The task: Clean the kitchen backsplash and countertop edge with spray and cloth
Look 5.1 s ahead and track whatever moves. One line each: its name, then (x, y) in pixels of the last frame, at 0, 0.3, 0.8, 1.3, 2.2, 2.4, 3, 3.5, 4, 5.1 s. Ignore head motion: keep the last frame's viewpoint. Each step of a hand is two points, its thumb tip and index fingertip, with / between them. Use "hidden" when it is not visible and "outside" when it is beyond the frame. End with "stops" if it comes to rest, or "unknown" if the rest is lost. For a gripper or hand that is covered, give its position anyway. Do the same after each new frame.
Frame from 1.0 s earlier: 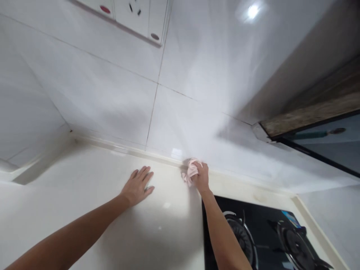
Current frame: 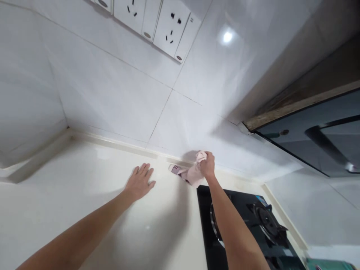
pink cloth with purple trim: (193, 171) (195, 176) (199, 158) (191, 183) (198, 167) (200, 164) (167, 160) (216, 176) (199, 176) (162, 176)
right hand: (203, 158)/(205, 153) (208, 162)/(210, 161) (214, 143)/(214, 141) (198, 170)/(203, 165) unknown

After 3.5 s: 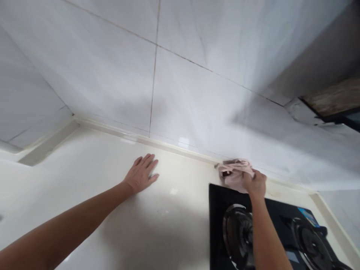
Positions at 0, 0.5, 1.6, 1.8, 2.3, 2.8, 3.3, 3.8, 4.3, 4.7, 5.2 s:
pink cloth with purple trim: (236, 175) (211, 172) (165, 170) (165, 181) (197, 179) (192, 170) (159, 161) (153, 163) (123, 150) (197, 174) (150, 170)
left hand: (156, 174)/(157, 162) (157, 173)/(158, 162) (153, 172)/(155, 159) (147, 178)/(148, 164) (180, 205)/(188, 190) (212, 192)/(214, 184) (142, 155)/(143, 155) (154, 164)/(153, 149) (127, 151)/(123, 142) (205, 181)/(203, 166) (146, 174)/(149, 164)
right hand: (244, 172)/(248, 168) (195, 169)/(199, 163) (168, 175)/(171, 169) (173, 174)/(172, 170) (203, 202)/(205, 194) (195, 211)/(200, 200) stops

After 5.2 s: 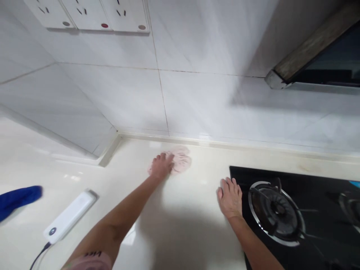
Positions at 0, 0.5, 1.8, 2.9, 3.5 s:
pink cloth with purple trim: (175, 160) (195, 163) (172, 152) (205, 143) (282, 113)
left hand: (173, 163)/(174, 156) (189, 153)/(187, 150) (167, 170)/(167, 167) stops
right hand: (221, 188)/(222, 181) (221, 188)/(222, 180) (171, 157)/(170, 148) (205, 146)/(206, 141) (266, 112)/(285, 112)

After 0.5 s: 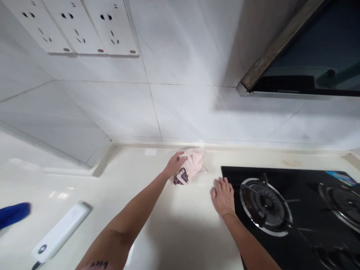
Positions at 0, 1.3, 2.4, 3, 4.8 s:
pink cloth with purple trim: (189, 166) (166, 158) (197, 146) (260, 115) (235, 130)
left hand: (183, 157)/(181, 154) (163, 175)/(162, 173) (165, 175)/(163, 170) stops
right hand: (215, 188)/(215, 181) (166, 162)/(164, 154) (197, 149)/(198, 145) (246, 115)/(262, 114) (235, 133)/(238, 127)

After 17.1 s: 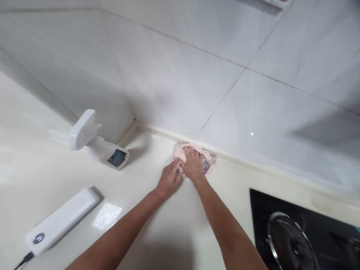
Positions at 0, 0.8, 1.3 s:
pink cloth with purple trim: (192, 156) (241, 224) (235, 237)
left hand: (179, 174)/(181, 163) (200, 216)/(201, 205) (208, 233)/(207, 209)
right hand: (180, 160)/(184, 149) (228, 216)/(239, 213) (264, 236)/(249, 225)

